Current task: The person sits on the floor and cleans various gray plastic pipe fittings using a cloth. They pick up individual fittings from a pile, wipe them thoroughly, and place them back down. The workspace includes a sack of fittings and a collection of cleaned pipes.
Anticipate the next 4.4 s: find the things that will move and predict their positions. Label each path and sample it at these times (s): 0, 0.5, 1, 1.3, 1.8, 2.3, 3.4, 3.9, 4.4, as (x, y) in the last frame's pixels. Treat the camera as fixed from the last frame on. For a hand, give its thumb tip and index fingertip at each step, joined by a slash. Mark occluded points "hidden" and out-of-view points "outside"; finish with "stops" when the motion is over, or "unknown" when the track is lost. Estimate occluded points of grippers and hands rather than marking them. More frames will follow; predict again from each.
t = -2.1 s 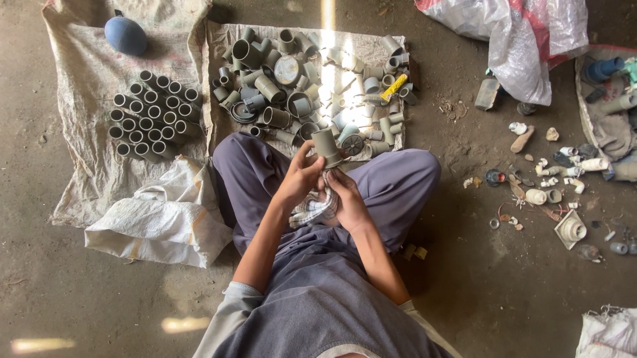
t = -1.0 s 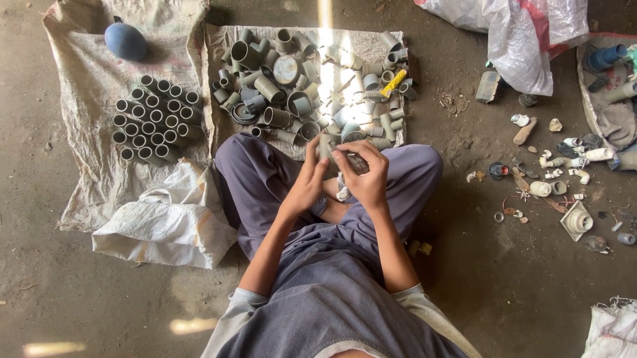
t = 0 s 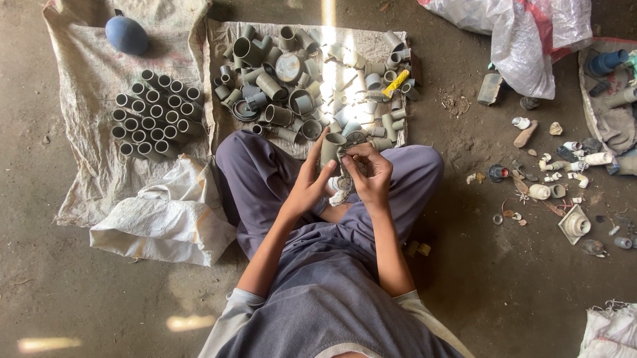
gray plastic pipe fitting: (331, 150) (324, 156) (326, 155) (316, 153) (317, 162) (316, 164) (326, 133) (337, 140) (337, 141)
white checkered cloth: (342, 181) (344, 183) (338, 182) (334, 182) (341, 178) (337, 184) (326, 178) (327, 184) (331, 180)
left hand: (333, 161)/(327, 124) (316, 157)/(319, 144) (316, 153)/(320, 140) (309, 149)/(307, 132) (306, 156)/(316, 135) (316, 151)/(333, 145) (333, 138)/(326, 123) (341, 145)/(335, 127) (338, 148)/(334, 133)
right hand: (339, 156)/(343, 153) (335, 152)/(332, 151) (339, 145)/(339, 143) (324, 160)/(325, 158) (329, 155)/(330, 153) (332, 158)/(331, 155) (332, 154)/(334, 150) (338, 160)/(336, 156) (342, 160)/(338, 159)

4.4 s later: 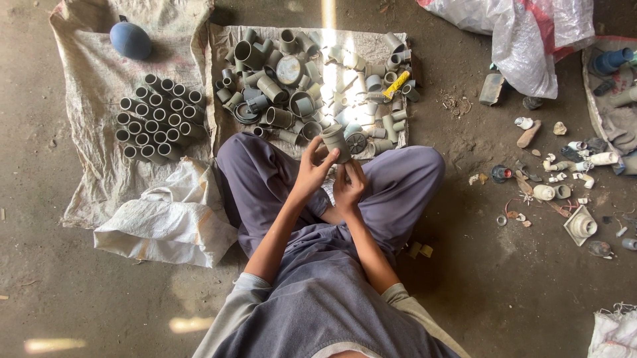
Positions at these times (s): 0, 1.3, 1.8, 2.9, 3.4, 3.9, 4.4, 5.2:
gray plastic pipe fitting: (336, 143) (324, 139) (328, 147) (334, 157) (333, 147) (329, 148) (324, 148) (331, 149)
white checkered cloth: (331, 182) (326, 177) (326, 190) (330, 192) (328, 189) (321, 186) (319, 198) (322, 208)
left hand: (338, 149)/(333, 135) (326, 144)/(318, 137) (329, 152)/(323, 140) (333, 162)/(330, 152) (336, 151)/(333, 140) (330, 152)/(328, 143) (326, 154)/(324, 144) (334, 151)/(333, 143)
right hand: (342, 161)/(338, 161) (330, 160)/(330, 156) (331, 168)/(327, 167) (339, 179)/(349, 173) (336, 165)/(334, 163) (327, 167)/(324, 171) (320, 172)/(318, 181) (327, 170)/(326, 174)

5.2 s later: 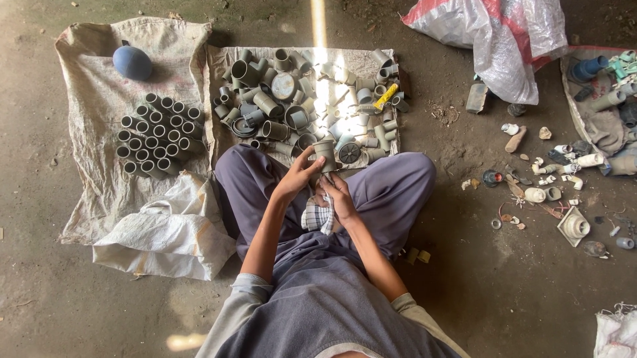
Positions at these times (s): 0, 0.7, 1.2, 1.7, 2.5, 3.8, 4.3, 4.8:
right hand: (322, 176)/(321, 180) (326, 180)/(323, 180) (319, 186)/(318, 169) (319, 181)/(316, 173) (323, 179)/(313, 171) (309, 189)/(308, 191) (312, 186)/(314, 194) (319, 181)/(319, 183)

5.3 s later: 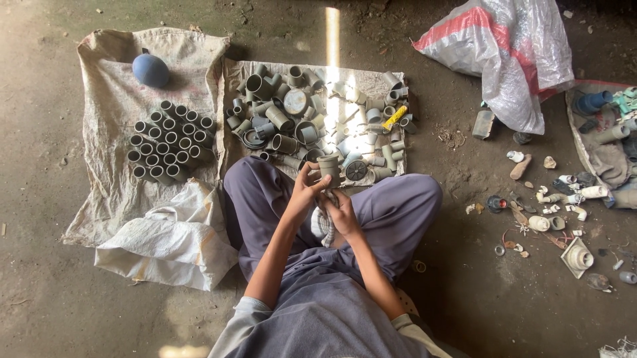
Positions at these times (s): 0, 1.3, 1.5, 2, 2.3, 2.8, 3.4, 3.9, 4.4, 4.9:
gray plastic pipe fitting: (329, 170) (326, 172) (328, 169) (325, 164) (323, 157) (326, 165) (331, 166) (322, 167) (301, 163) (316, 172)
white checkered cloth: (323, 221) (326, 226) (328, 222) (325, 222) (325, 226) (322, 219) (317, 241) (321, 226) (332, 213) (326, 211)
left hand: (331, 176)/(325, 169) (339, 171)/(326, 167) (332, 169)/(330, 162) (329, 167)/(330, 156) (321, 157)/(330, 144) (332, 173)/(329, 161) (330, 172)/(336, 158) (328, 173)/(331, 162) (307, 168)/(311, 158) (316, 179)/(318, 165)
right hand: (320, 197)/(318, 202) (323, 197)/(320, 194) (325, 192)/(323, 192) (323, 188)/(320, 188) (326, 193)/(316, 192) (323, 187)/(321, 194) (336, 191)/(339, 212) (321, 193)/(318, 198) (343, 187)/(330, 189) (326, 184)/(337, 168)

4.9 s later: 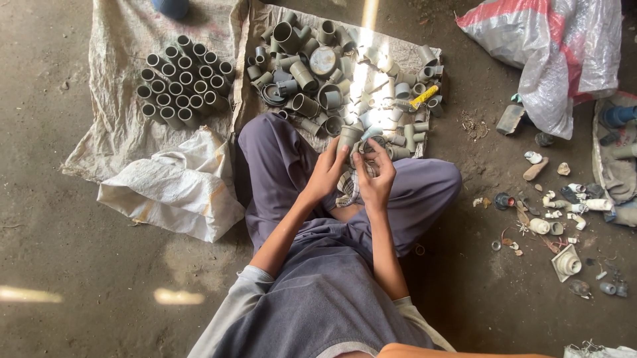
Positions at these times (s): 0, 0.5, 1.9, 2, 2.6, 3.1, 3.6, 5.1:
gray plastic pipe fitting: (348, 141) (357, 142) (357, 140) (355, 140) (346, 134) (354, 144) (335, 138) (338, 127)
white checkered cloth: (350, 183) (358, 178) (358, 184) (356, 182) (348, 177) (357, 189) (342, 183) (356, 165)
left hand: (348, 148)/(350, 134) (358, 148)/(357, 133) (357, 147)/(357, 130) (356, 146)/(355, 129) (347, 136)/(346, 119) (356, 151)/(355, 132) (339, 148)/(334, 129) (342, 135)/(333, 118)
right hand: (356, 155)/(369, 140) (367, 148)/(368, 148) (363, 151)/(363, 153) (362, 150)/(362, 151) (352, 144)/(352, 145) (359, 154)/(360, 156) (343, 147)/(344, 149) (350, 134)/(353, 135)

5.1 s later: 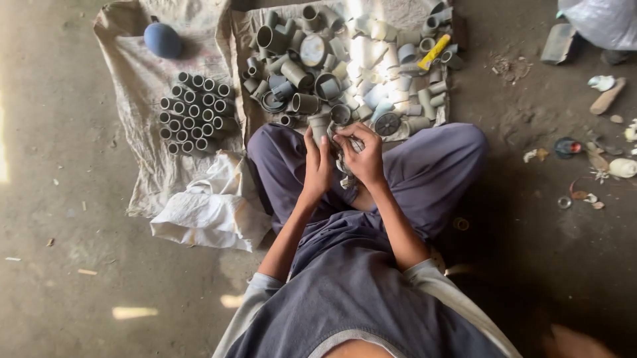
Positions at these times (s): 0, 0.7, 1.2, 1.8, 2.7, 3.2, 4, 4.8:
gray plastic pipe fitting: (320, 129) (336, 129) (330, 132) (328, 128) (336, 141) (330, 146) (322, 146) (321, 131)
left hand: (325, 137)/(315, 120) (331, 139)/(335, 126) (328, 142)/(327, 133) (325, 133)/(327, 119) (328, 145)/(322, 118) (325, 153)/(320, 131) (311, 151)/(309, 126) (311, 132)/(307, 110)
right hand: (332, 134)/(336, 134) (346, 141)/(351, 131) (342, 140)/(342, 141) (335, 140)/(337, 141) (358, 138)/(361, 131) (343, 139)/(345, 137) (337, 144)/(339, 141) (347, 141)/(349, 138)

